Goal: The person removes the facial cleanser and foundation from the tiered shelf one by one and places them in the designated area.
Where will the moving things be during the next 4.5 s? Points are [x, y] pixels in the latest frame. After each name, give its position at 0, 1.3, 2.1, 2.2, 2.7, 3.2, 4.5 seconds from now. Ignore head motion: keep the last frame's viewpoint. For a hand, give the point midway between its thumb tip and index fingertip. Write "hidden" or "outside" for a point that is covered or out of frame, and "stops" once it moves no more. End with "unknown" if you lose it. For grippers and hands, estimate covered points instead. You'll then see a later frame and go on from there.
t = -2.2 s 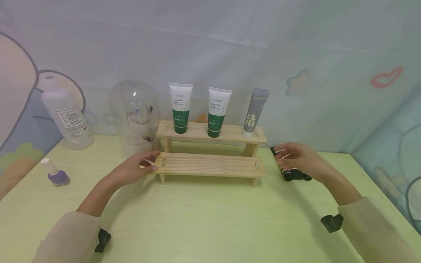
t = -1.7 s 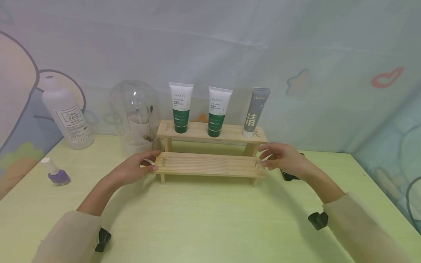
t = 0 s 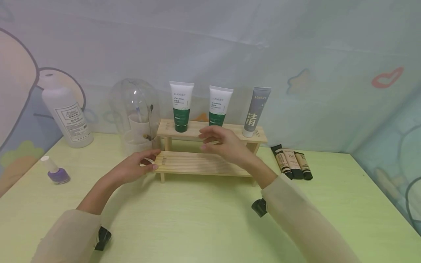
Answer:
white and green cleanser tube: [182, 106] [182, 106] [182, 105] [181, 106] [182, 106] [182, 107] [195, 124]
right hand: [199, 139] [186, 117] [185, 109] [185, 108] [185, 108] [184, 109] [198, 123]

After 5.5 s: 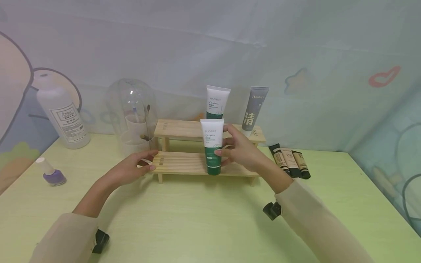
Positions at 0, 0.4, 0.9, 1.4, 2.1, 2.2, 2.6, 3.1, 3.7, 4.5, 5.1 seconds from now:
white and green cleanser tube: [212, 145] [221, 157] [234, 168] [249, 172] [266, 180] [270, 182] [285, 188] [291, 199] [291, 201] [293, 201] [295, 202]
right hand: [214, 141] [221, 151] [233, 160] [246, 166] [263, 173] [266, 174] [281, 178] [286, 186] [286, 187] [289, 189] [291, 188]

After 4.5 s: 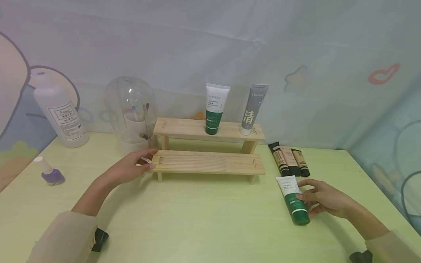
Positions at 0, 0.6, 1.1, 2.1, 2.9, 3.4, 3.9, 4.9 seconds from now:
right hand: [289, 187] [291, 186] [293, 181] [268, 166] [244, 150] [230, 137] [222, 123] [213, 115]

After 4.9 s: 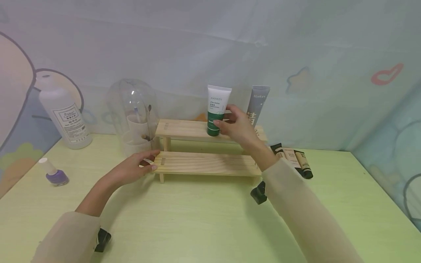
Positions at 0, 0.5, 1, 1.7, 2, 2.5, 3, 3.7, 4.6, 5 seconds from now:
white and green cleanser tube: [216, 110] [219, 112] [222, 115] [226, 117] [228, 122] [233, 132] [242, 144] [270, 158] [314, 186] [317, 199]
right hand: [214, 116] [216, 118] [220, 120] [224, 122] [226, 126] [232, 134] [242, 145] [266, 157] [306, 182] [309, 193]

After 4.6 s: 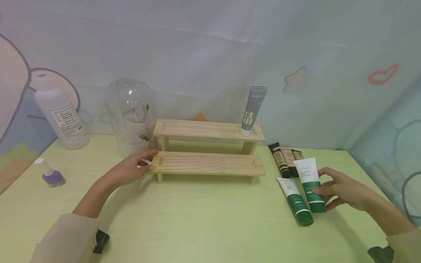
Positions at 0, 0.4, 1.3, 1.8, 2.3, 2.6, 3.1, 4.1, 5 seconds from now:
white and green cleanser tube: [311, 185] [315, 197] [315, 200] stops
right hand: [304, 181] [306, 192] [305, 193] [308, 192] [307, 191] [308, 191] [311, 189] [298, 167] [267, 156]

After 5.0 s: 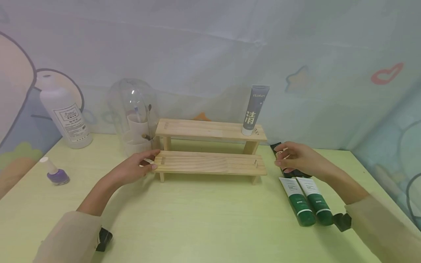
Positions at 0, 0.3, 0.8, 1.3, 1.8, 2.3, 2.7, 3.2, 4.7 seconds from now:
gray cleanser tube: [254, 110] [254, 110] [254, 110] [254, 110] [254, 110] [254, 110] [255, 111] [256, 112] [264, 128]
right hand: [269, 156] [262, 147] [256, 132] [251, 122] [248, 119] [247, 119] [247, 119] [248, 120] [258, 133]

